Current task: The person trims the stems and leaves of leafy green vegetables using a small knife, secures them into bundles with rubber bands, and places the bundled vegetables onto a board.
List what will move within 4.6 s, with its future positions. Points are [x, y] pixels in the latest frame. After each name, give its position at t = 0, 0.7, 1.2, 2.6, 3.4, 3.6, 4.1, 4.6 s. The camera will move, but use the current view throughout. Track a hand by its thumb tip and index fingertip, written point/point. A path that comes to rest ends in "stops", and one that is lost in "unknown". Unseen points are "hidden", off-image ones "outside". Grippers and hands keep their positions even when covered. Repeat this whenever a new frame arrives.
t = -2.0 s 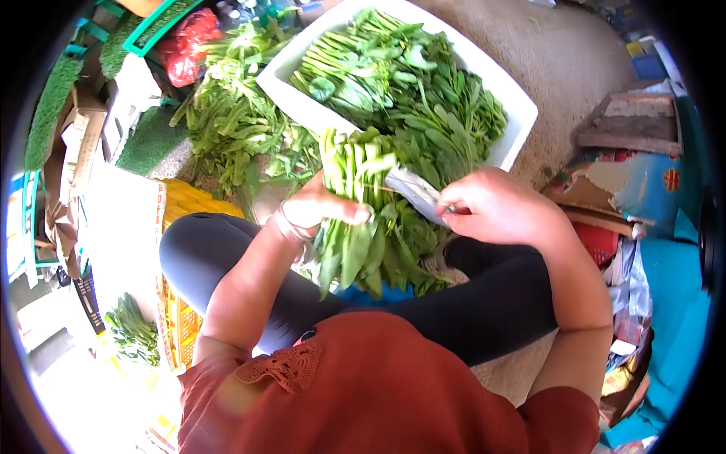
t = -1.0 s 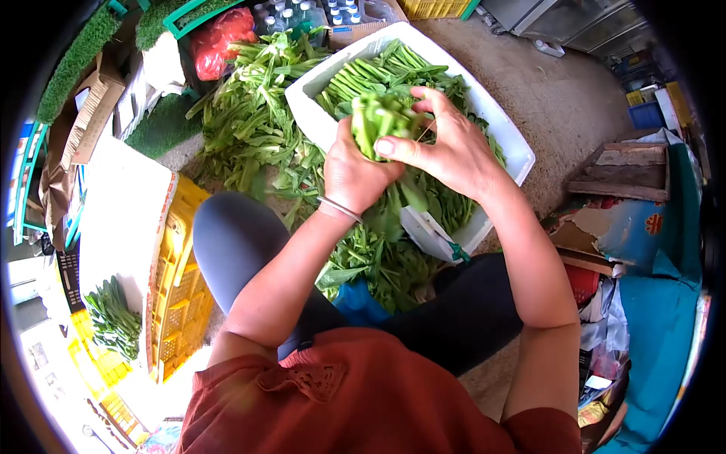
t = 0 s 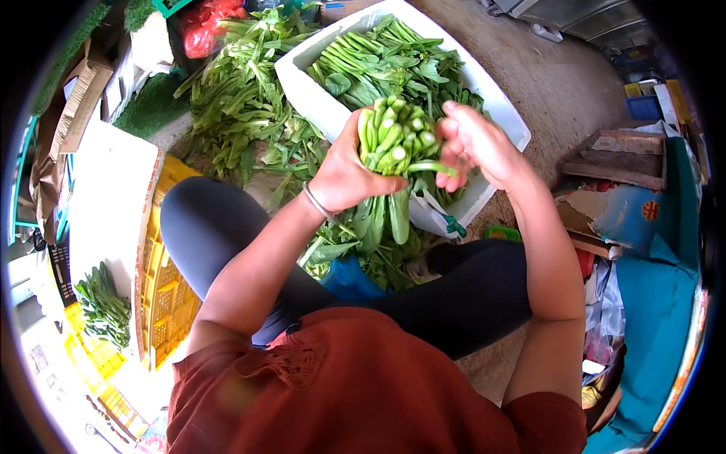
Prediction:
thick bundle of flowering leafy greens: [395, 159] [399, 140] [395, 133] [378, 142] [456, 118] [488, 112] [425, 206] [416, 170]
thin yellow rubber band: hidden hidden hidden [378, 111] [398, 129] [402, 133] [413, 143] hidden
left hand: [407, 185]/[389, 110] [417, 157]/[384, 100] [416, 146]/[376, 89] [387, 138]/[371, 110] [290, 108]/[306, 112] [314, 114]/[329, 116] [392, 120]/[400, 139] [380, 109]/[412, 119]
right hand: [444, 110]/[425, 152] [452, 83]/[443, 93] [445, 72]/[437, 78] [387, 110]/[383, 98] [494, 74]/[463, 73] [512, 73]/[478, 69] [414, 112]/[399, 130] [445, 90]/[458, 101]

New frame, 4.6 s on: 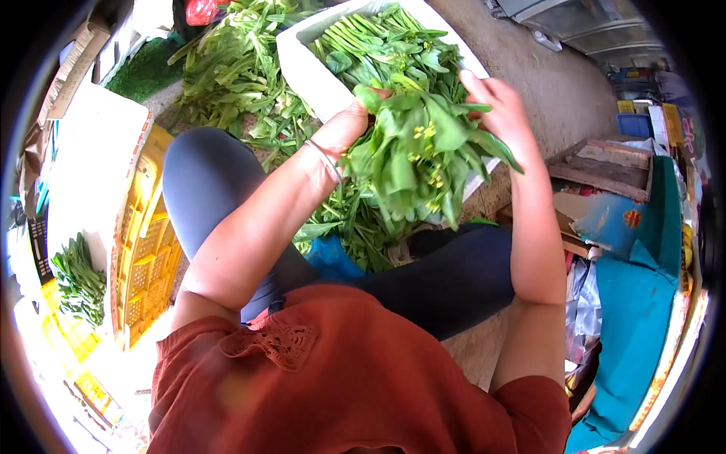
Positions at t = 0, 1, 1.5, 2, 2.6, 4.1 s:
thick bundle of flowering leafy greens: [417, 148] [369, 97] [365, 83] [358, 86] [356, 72] [221, 50]
left hand: [389, 85]/[419, 99] [355, 68]/[353, 64] [320, 49]/[355, 51] [328, 50]/[362, 52] [307, 50]/[345, 42] [215, 27]/[223, 12]
right hand: [454, 76]/[462, 89] [417, 111]/[428, 108] [414, 131]/[433, 109] [381, 115]/[385, 104] [370, 130]/[392, 104] [440, 107]/[433, 92]

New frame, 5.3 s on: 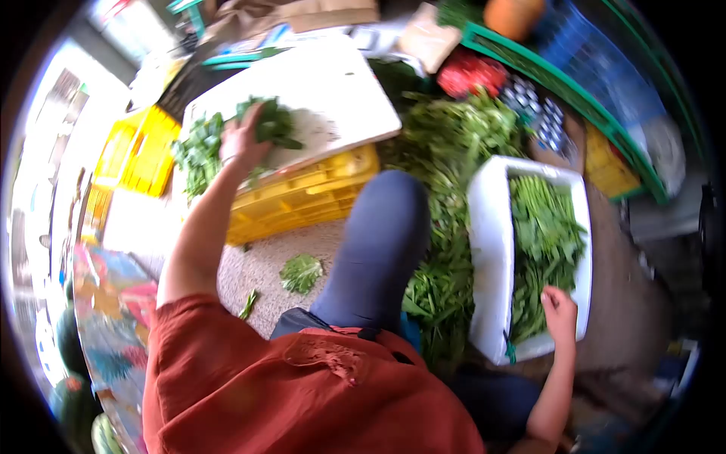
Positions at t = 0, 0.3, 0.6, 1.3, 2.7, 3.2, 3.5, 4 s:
thick bundle of flowering leafy greens: [263, 127] [239, 135] [236, 142] stops
left hand: [268, 144]/[260, 103] [252, 143]/[229, 115] [370, 109]/[364, 79] [495, 236]/[510, 210] [496, 243]/[517, 219] [494, 245]/[518, 227] [498, 249]/[521, 233] [523, 261]/[538, 257]
right hand: [545, 296]/[546, 290] [547, 305]/[548, 299] [544, 316]/[544, 310] [537, 339]/[539, 335] [540, 353]/[542, 347] [541, 348]/[539, 348] [528, 337]/[531, 342] [567, 317]/[560, 315]

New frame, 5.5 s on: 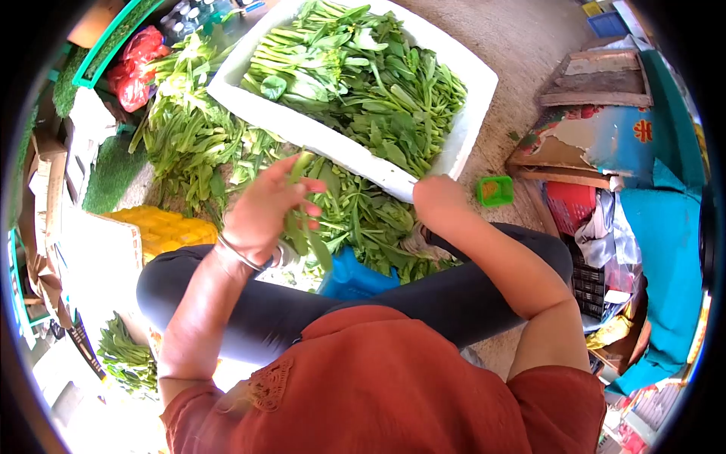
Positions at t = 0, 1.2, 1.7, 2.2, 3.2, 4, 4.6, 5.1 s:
small knife with green handle: hidden hidden [408, 124] [340, 235] [390, 211] [337, 184] [398, 207] [414, 182]
small bunch of leafy green stalks: [301, 210] [297, 220] [266, 186] [294, 209] [322, 206] [321, 200] [325, 200] [314, 206]
left hand: [302, 188]/[306, 164] [303, 171]/[304, 181] [256, 135]/[266, 137] [284, 133]/[337, 161] [335, 208]/[337, 183] [335, 195]/[340, 172] [340, 191]/[331, 170] [332, 209]/[333, 188]
right hand: [427, 201]/[424, 197] [340, 222]/[337, 230] [401, 139]/[410, 141] [349, 234]/[329, 215] [369, 184]/[363, 166] [334, 199]/[342, 174] [381, 201]/[379, 203] [379, 201]/[377, 191]

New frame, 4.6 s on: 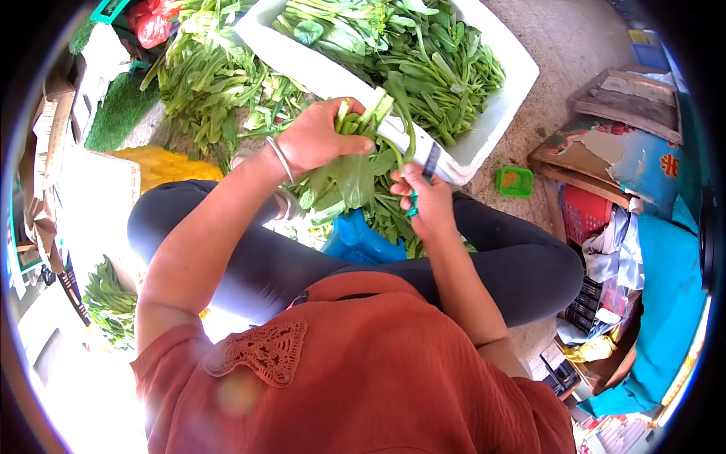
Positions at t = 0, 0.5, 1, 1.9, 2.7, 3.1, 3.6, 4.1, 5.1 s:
small knife with green handle: [424, 176] [453, 151] [376, 150] [401, 118] [436, 132] [420, 140] [359, 115] [342, 108] [348, 169]
small bunch of leafy green stalks: [352, 153] [342, 156] [322, 145] [305, 142] [284, 150] [291, 143] [315, 163] [299, 161] [209, 119]
left hand: [370, 146]/[363, 123] [362, 163]/[366, 140] [344, 139]/[331, 115] [328, 135]/[308, 116] [312, 99]/[312, 102] [293, 113]/[295, 102] [322, 134]/[333, 111] [333, 126]/[336, 99] [228, 61]/[218, 33]
right hand: [409, 166]/[405, 168] [415, 163]/[413, 152] [385, 126]/[367, 143] [386, 117]/[381, 122] [410, 134]/[416, 139] [394, 144]/[404, 144] [326, 131]/[333, 132] [314, 112]/[317, 119] [343, 180]/[350, 173]

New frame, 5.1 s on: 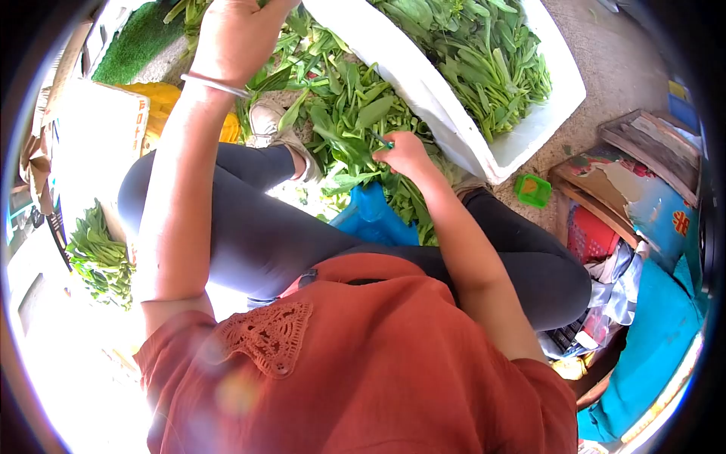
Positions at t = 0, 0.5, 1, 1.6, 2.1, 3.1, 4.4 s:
small knife with green handle: [383, 142] [496, 121] [539, 105] [537, 112] [551, 112] [391, 128] [401, 117]
small bunch of leafy green stalks: [259, 51] outside outside outside [347, 35] [354, 90] [317, 113]
left hand: outside outside outside outside [388, 24]/[385, 23] [391, 50]/[399, 70] [331, 120]/[321, 104]
right hand: [376, 152]/[383, 146] [489, 132]/[496, 127] [521, 107]/[525, 107] [520, 103]/[520, 102] [572, 93]/[561, 86] [401, 120]/[395, 108] [386, 115]/[386, 121]

